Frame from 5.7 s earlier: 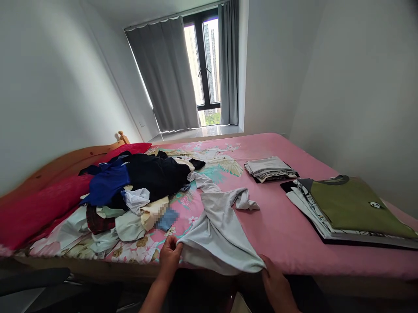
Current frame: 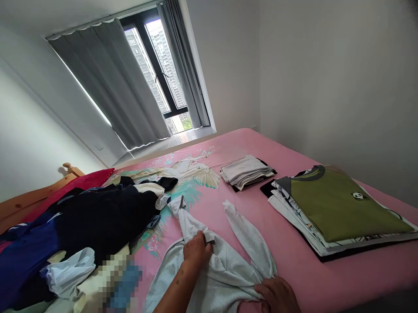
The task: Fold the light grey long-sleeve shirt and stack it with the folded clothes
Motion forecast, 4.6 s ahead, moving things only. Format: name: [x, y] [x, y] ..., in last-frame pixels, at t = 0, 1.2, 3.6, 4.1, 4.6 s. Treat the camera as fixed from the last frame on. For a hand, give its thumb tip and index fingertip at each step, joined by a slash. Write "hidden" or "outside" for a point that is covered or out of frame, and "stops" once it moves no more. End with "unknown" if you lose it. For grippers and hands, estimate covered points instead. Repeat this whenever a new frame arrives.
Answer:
light grey long-sleeve shirt: [216, 274] [229, 257] outside [211, 266] [210, 261]
left hand: [209, 241]/[204, 239] [210, 215]/[212, 214] outside [113, 240]/[116, 229] unknown
right hand: [270, 298]/[258, 289] [255, 234]/[253, 231] unknown

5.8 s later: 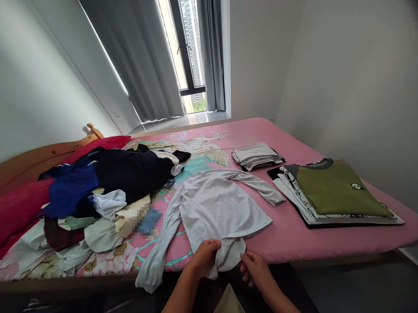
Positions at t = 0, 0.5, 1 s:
left hand: [224, 245]/[219, 249] [227, 249]/[228, 254] [229, 273]/[232, 267]
right hand: [241, 253]/[242, 264] [239, 250]/[236, 256] [239, 242]/[242, 257]

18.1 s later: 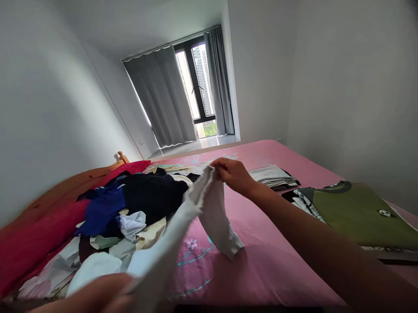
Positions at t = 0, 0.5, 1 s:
light grey long-sleeve shirt: [189, 222] [248, 233] [243, 237]
right hand: [219, 169]/[211, 169] [319, 205]/[315, 203] unknown

